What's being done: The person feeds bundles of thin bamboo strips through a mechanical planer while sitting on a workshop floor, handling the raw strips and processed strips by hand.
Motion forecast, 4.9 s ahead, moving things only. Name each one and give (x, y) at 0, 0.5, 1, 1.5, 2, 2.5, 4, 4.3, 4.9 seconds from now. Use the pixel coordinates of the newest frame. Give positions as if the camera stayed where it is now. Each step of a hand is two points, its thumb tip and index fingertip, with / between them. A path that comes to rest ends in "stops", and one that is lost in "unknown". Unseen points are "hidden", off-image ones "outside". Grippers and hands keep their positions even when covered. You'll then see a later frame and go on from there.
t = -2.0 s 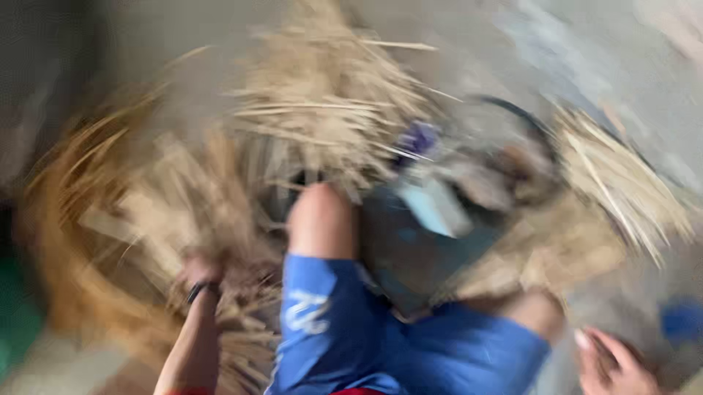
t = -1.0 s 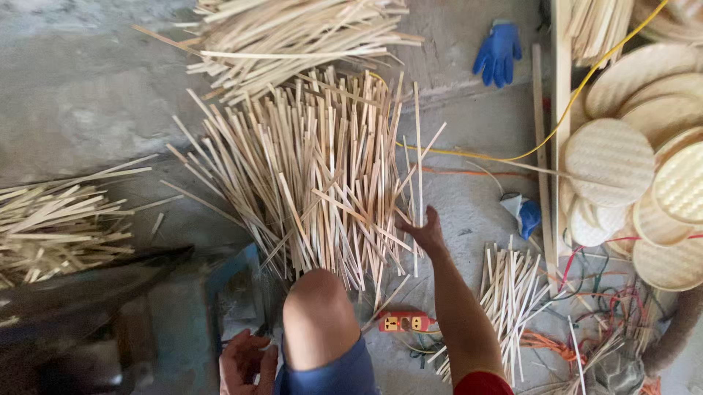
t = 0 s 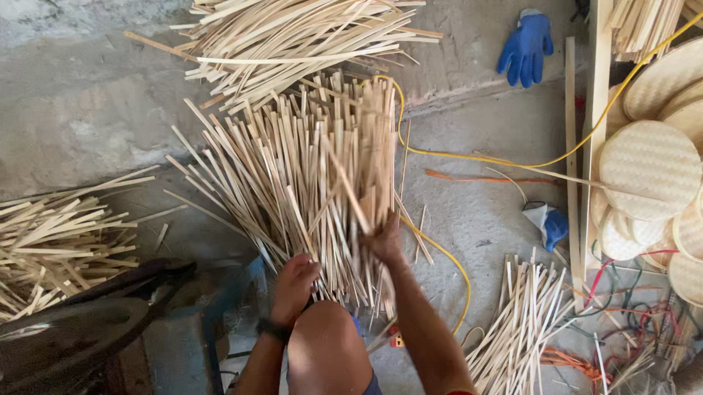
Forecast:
thick bundle of bamboo strips: (371, 192) (378, 193) (412, 200) (442, 205) (383, 182) (313, 209) (548, 238) (476, 274) (478, 292)
left hand: (317, 266)/(313, 264) (351, 256)/(361, 236) (329, 248)/(354, 226) (356, 238)/(340, 220) (377, 235)/(373, 198) (311, 218)/(318, 215) (513, 307)/(510, 252) (472, 325)/(489, 278) (473, 329)/(486, 256)
right hand: (359, 236)/(387, 218) (355, 231)/(381, 222) (395, 229)/(405, 215) (422, 242)/(435, 225) (373, 243)/(392, 218) (344, 227)/(360, 192) (476, 296)/(512, 248) (442, 301)/(468, 269) (454, 318)/(486, 268)

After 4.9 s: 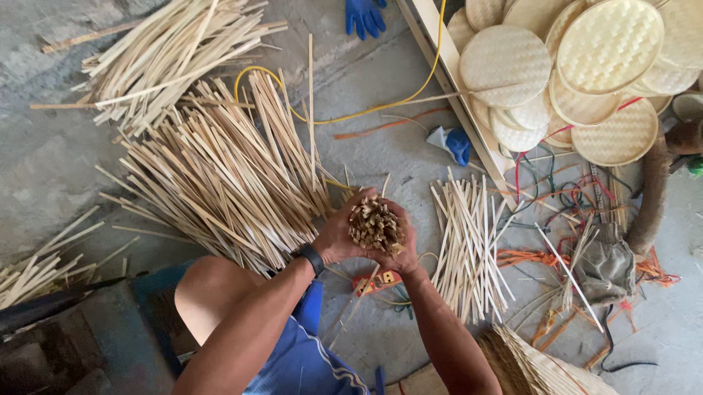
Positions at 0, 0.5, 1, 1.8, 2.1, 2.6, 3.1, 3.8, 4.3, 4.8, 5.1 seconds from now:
thick bundle of bamboo strips: (376, 225) (359, 249) (238, 392) outside outside outside outside outside stops
single bamboo strip: hidden hidden hidden hidden hidden hidden hidden (120, 342) outside hidden hidden
single bamboo strip: hidden hidden hidden hidden hidden hidden hidden hidden hidden (192, 329) (153, 325)
left hand: (381, 258)/(373, 193) (369, 274)/(363, 229) (261, 385)/(251, 357) outside outside outside outside outside outside outside outside
right hand: (362, 255)/(384, 203) (358, 275)/(363, 230) outside/(230, 387) outside outside outside/(205, 334) (182, 381)/(187, 368) (125, 345)/(100, 349) (183, 321)/(179, 298) (196, 338)/(184, 331) (131, 335)/(117, 332)

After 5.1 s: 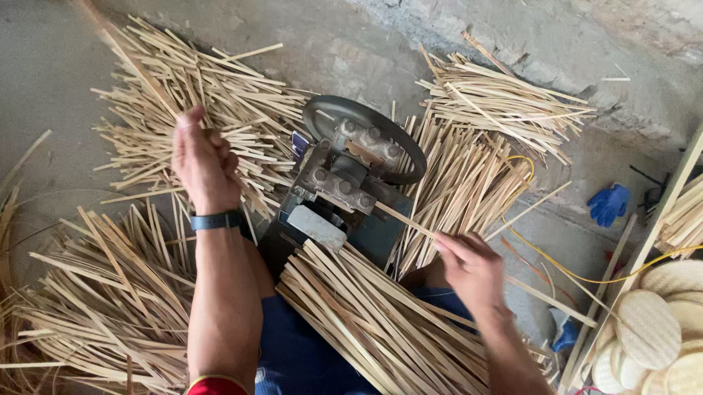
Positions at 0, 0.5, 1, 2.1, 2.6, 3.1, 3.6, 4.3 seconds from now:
fanned bunch of planed bamboo strips: (176, 110) (243, 111) (201, 118) (193, 127) (203, 127) (209, 125) (229, 111) (205, 118)
single bamboo strip: (472, 258) (243, 113) hidden hidden hidden hidden hidden hidden
single bamboo strip: hidden hidden hidden hidden (441, 302) (479, 274) (303, 162) hidden
left hand: (189, 118)/(206, 116) (263, 120)/(282, 125) (204, 117)/(232, 118) (200, 121)/(226, 121) (211, 121)/(234, 124) (233, 123)/(251, 131) (266, 128)/(273, 131) (241, 124)/(250, 138)
right hand: (436, 242)/(433, 232) (409, 308)/(413, 296) (477, 264)/(477, 254) (424, 316)/(427, 303) (444, 307)/(445, 301) (489, 280)/(490, 272) (431, 273)/(433, 253) (428, 244)/(432, 231)

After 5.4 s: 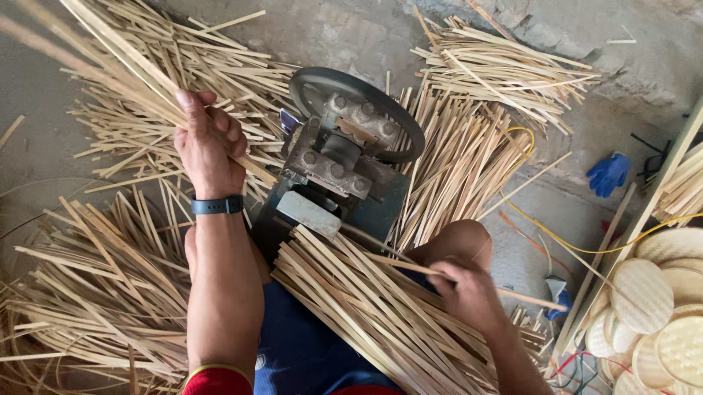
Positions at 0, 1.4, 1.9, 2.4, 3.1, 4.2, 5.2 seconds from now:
fanned bunch of planed bamboo strips: (165, 99) hidden hidden hidden (185, 42) (193, 57) (219, 61)
single bamboo strip: hidden (486, 261) (424, 212) hidden hidden hidden hidden
right hand: (430, 277)/(429, 270) (456, 256)/(455, 247) (420, 216)/(422, 205) (419, 263)/(417, 256) (483, 268)/(483, 261) (420, 237)/(425, 223) (446, 235)/(449, 224)

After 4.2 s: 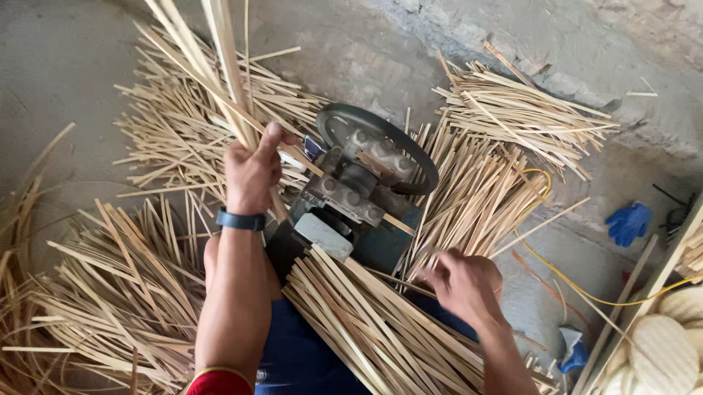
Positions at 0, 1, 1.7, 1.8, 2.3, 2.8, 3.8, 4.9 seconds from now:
fanned bunch of planed bamboo strips: (231, 104) (252, 107) (195, 109) (206, 109) (260, 111) (198, 117) (210, 111) (244, 108)
single bamboo strip: hidden hidden (477, 297) (495, 289) (323, 168) hidden hidden hidden
left hand: (268, 123)/(277, 139) (288, 128)/(291, 137) (218, 118)/(244, 125) (236, 119)/(252, 130) (292, 129)/(298, 141) (219, 115)/(244, 129) (237, 113)/(255, 122) (275, 118)/(283, 125)
right hand: (422, 271)/(427, 258) (447, 271)/(451, 261) (480, 295)/(476, 293) (493, 288)/(492, 285) (435, 270)/(440, 259) (485, 282)/(482, 275) (442, 319)/(451, 314) (439, 306)/(437, 302)

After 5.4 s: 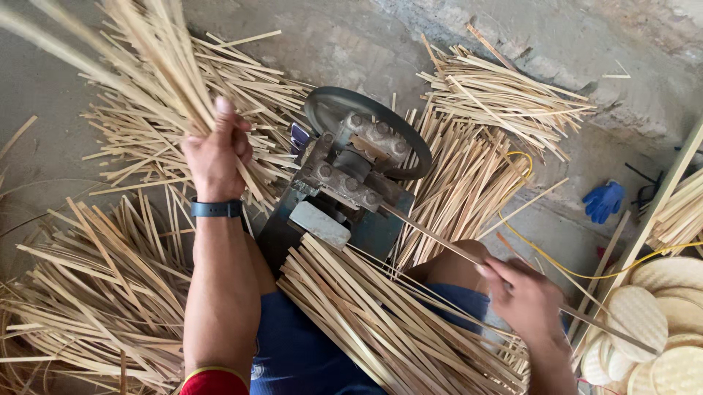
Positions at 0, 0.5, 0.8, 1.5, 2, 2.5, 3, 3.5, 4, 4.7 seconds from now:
fanned bunch of planed bamboo strips: (187, 99) (237, 105) (215, 99) (232, 105) (258, 101) (209, 101) (162, 111) (133, 109) outside (89, 321)
single bamboo strip: (511, 276) (296, 151) hidden hidden hidden hidden hidden hidden hidden hidden
single bamboo strip: hidden hidden (466, 282) (293, 140) (299, 71) (242, 87) hidden hidden hidden hidden
left hand: (224, 103)/(232, 114) (276, 115)/(280, 121) (250, 108)/(258, 117) (269, 124)/(262, 128) (288, 125)/(280, 129) (245, 118)/(237, 111) (194, 138)/(186, 134) (147, 127)/(162, 128) outside (149, 324)/(114, 346)
right hand: (483, 267)/(483, 257) (428, 266)/(432, 253) (459, 277)/(455, 275) (424, 253)/(425, 247) (420, 294)/(417, 291) (421, 293)/(419, 288) (423, 290)/(421, 288) (431, 294)/(429, 289) (429, 277)/(430, 276) (461, 275)/(458, 273)

